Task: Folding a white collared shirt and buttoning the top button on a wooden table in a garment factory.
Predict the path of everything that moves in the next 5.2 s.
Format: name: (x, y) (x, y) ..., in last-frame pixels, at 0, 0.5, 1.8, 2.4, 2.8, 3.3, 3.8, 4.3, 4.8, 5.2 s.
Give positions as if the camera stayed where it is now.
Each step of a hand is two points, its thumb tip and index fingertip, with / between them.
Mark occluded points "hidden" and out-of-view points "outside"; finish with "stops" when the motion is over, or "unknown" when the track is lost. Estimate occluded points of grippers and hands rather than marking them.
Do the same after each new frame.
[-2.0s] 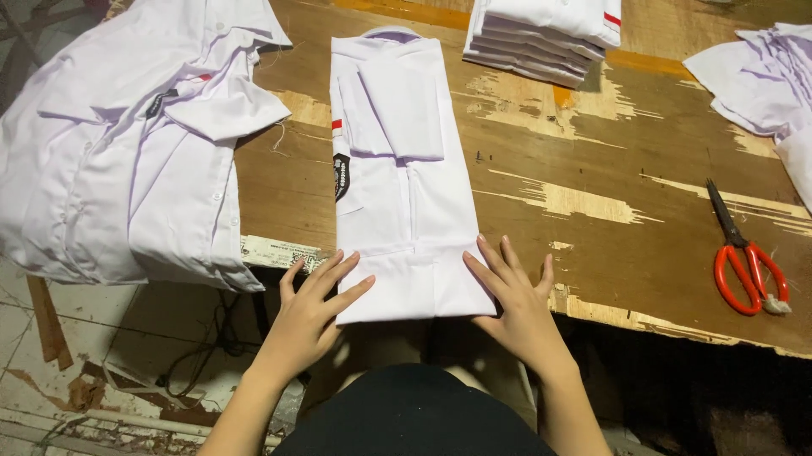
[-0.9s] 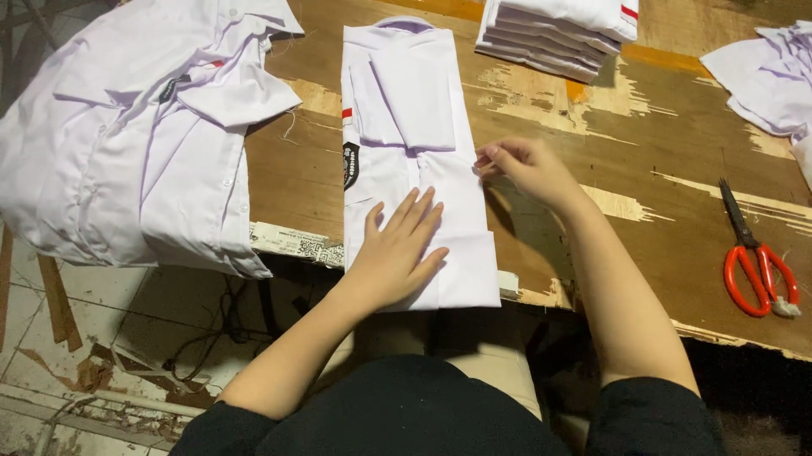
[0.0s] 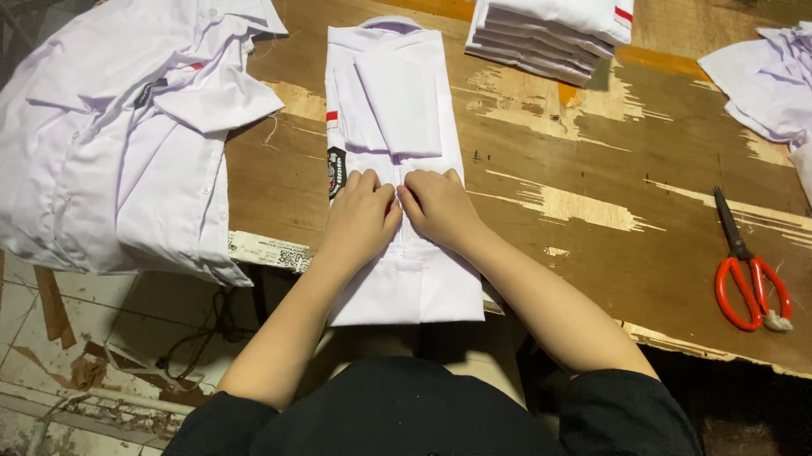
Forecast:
left hand: (394, 202)/(384, 213) (372, 155)/(368, 137) (401, 108)/(397, 80) (350, 78)/(347, 64) (341, 65)/(346, 53) (329, 56)/(323, 46) (379, 77)/(382, 57) (386, 80)/(386, 53) (381, 76)/(378, 55) (371, 70)/(363, 55)
right hand: (400, 188)/(411, 202) (401, 185)/(397, 152) (429, 101)/(442, 84) (449, 87)/(464, 72) (382, 146)/(369, 118) (381, 142)/(369, 118) (380, 145)/(370, 117) (379, 143)/(370, 117) (430, 65)/(426, 42) (439, 42)/(427, 38)

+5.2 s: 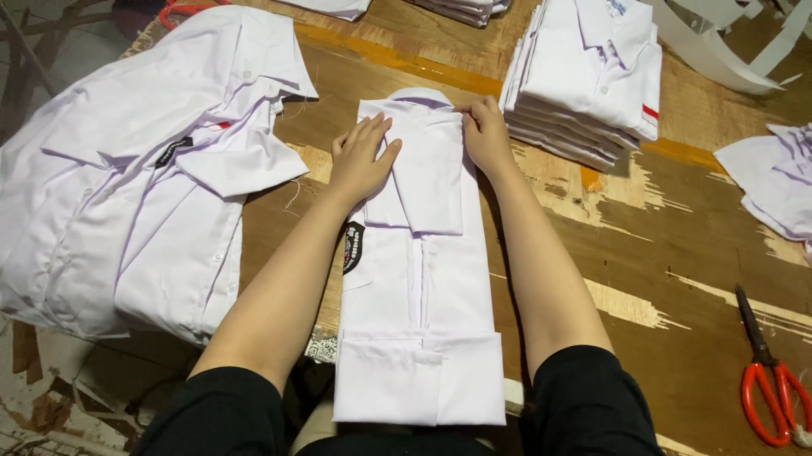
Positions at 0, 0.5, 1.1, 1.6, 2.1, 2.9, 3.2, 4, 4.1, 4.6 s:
white collared shirt with flag patch: (416, 251) (413, 249) (414, 243) (414, 239) (412, 237) (420, 236) stops
left hand: (399, 140)/(391, 123) (371, 105)/(370, 96) (368, 101)/(372, 93) (362, 107)/(362, 114) (443, 116)/(436, 95) (473, 98)/(450, 115) (470, 103)/(466, 115) (463, 99)/(463, 102) (466, 100)/(465, 107) (425, 40)/(427, 45)
right hand: (466, 115)/(455, 111) (473, 113)/(475, 114) (481, 110)/(479, 121) (479, 115)/(477, 125) (486, 113)/(476, 128) (485, 185)/(507, 203) (482, 174)/(498, 195) (488, 233)/(509, 242) (492, 244)/(514, 247) (497, 227)/(505, 243)

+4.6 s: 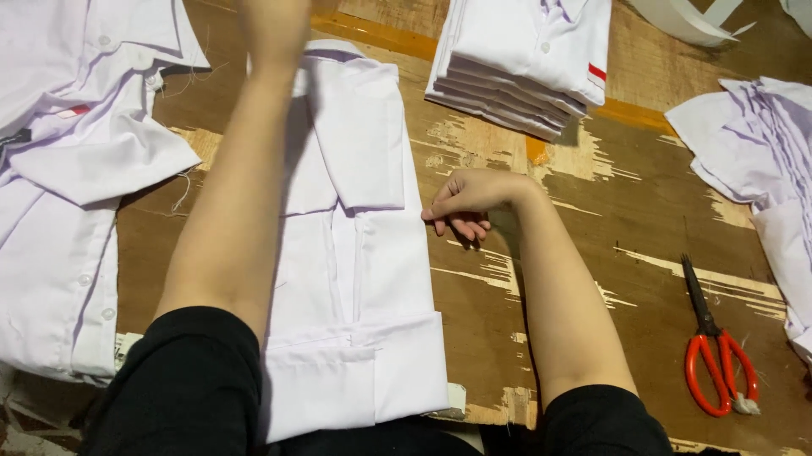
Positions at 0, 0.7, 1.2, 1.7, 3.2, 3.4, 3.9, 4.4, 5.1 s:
white collared shirt with flag patch: (345, 231) (349, 231) (355, 217) (353, 209) (349, 204) (354, 203) (344, 253) (344, 259) (344, 295)
left hand: outside (266, 48)/(264, 67) (246, 30)/(252, 43) (266, 64)/(245, 33) (274, 166)/(250, 167) (282, 196)/(269, 201) (333, 415)/(338, 330) (277, 420)/(308, 395) (261, 433)/(298, 420)
right hand: (427, 217)/(439, 234) (393, 66)/(401, 78) (404, 42)/(408, 62) (397, 64)/(411, 79) (414, 189)/(435, 205) (427, 193)/(431, 198) (425, 336)/(426, 304) (404, 426)/(404, 356) (470, 439)/(421, 390)

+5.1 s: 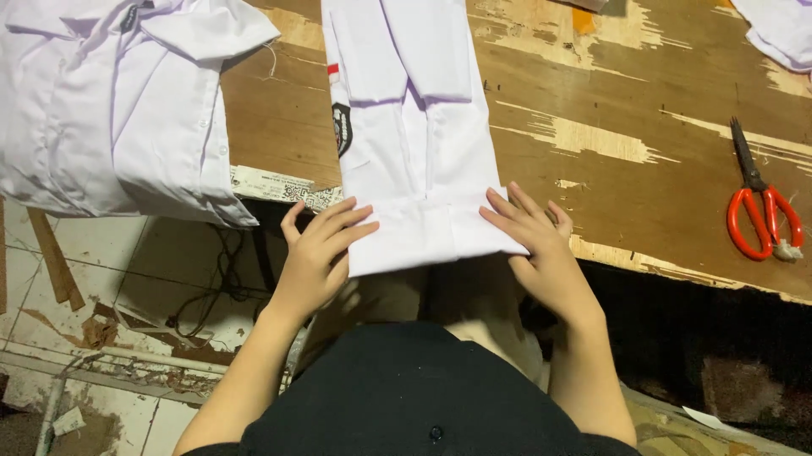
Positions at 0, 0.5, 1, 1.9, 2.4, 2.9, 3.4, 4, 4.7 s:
white collared shirt with flag patch: (414, 129) (435, 187) (453, 161) (437, 118) (446, 108) (447, 98) stops
left hand: (348, 246)/(379, 232) (349, 262)/(360, 274) (356, 181)/(365, 186) (413, 47)/outside (455, 23)/(447, 23) (455, 22)/(449, 26) (450, 18)/(447, 13) (449, 20)/(446, 29) (484, 51)/(455, 18)
right hand: (521, 260)/(478, 214) (504, 328)/(502, 273) (527, 234)/(526, 229) (498, 97)/(490, 105) (516, 76)/(507, 73) (517, 77)/(516, 89) (517, 76)/(516, 93) (517, 75)/(517, 82) (509, 149)/(502, 154)

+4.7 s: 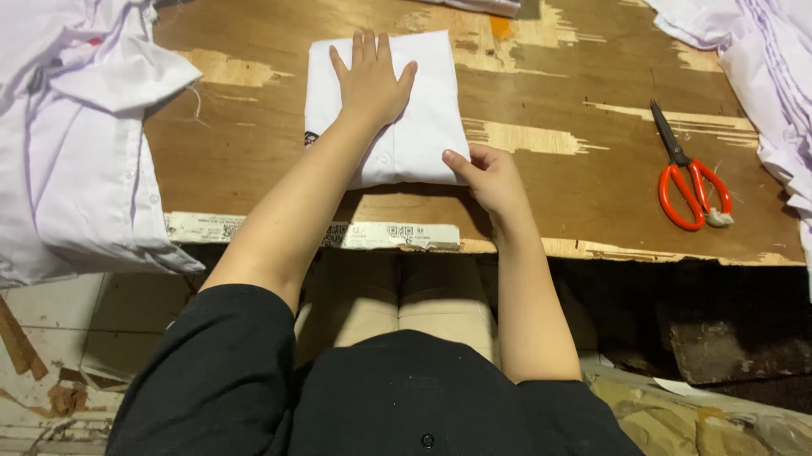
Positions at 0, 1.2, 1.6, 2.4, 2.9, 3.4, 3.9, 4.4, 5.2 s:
white collared shirt with flag patch: (384, 111) (390, 113) (387, 115) (386, 115) (337, 100) (431, 142) (434, 139) (434, 146) (433, 146)
left hand: (412, 62)/(381, 33) (324, 177)/(307, 149) (338, 178)/(308, 130) (336, 123)/(302, 108) (300, 47)/(288, 46) (506, 152)/(498, 119) (371, 193)/(354, 169) (365, 217)/(352, 173) (364, 179)/(348, 143)
right hand: (446, 154)/(441, 160) (471, 171)/(470, 171) (469, 162)/(484, 144) (378, 179)/(384, 140) (424, 168)/(417, 141) (560, 167)/(563, 151) (504, 193)/(513, 183) (505, 205)/(511, 201) (509, 191)/(509, 206)

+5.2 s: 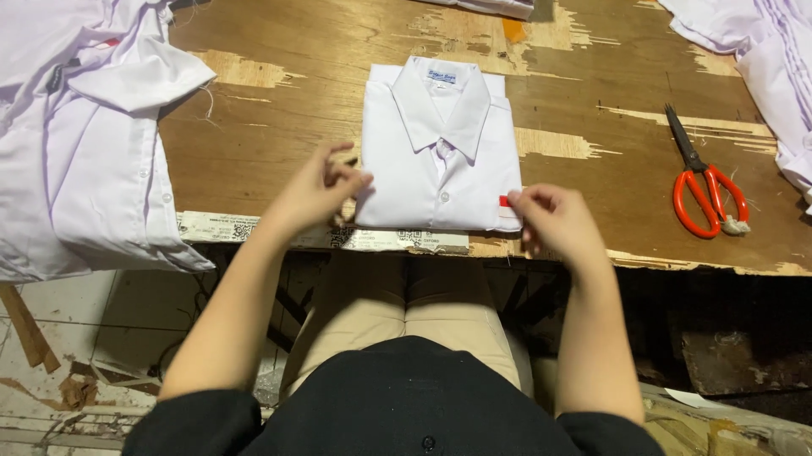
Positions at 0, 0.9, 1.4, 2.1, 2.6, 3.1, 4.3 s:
left hand: (368, 181)/(353, 145) (377, 105)/(378, 108) (371, 101)/(374, 99) (370, 110)/(369, 112) (368, 68)/(367, 84) (369, 79)/(367, 72) (373, 59)/(380, 59)
right hand: (514, 195)/(514, 210) (501, 110)/(499, 114) (505, 103)/(506, 107) (503, 124)/(498, 124) (512, 94)/(505, 102) (505, 93)/(506, 92) (506, 88)/(505, 83)

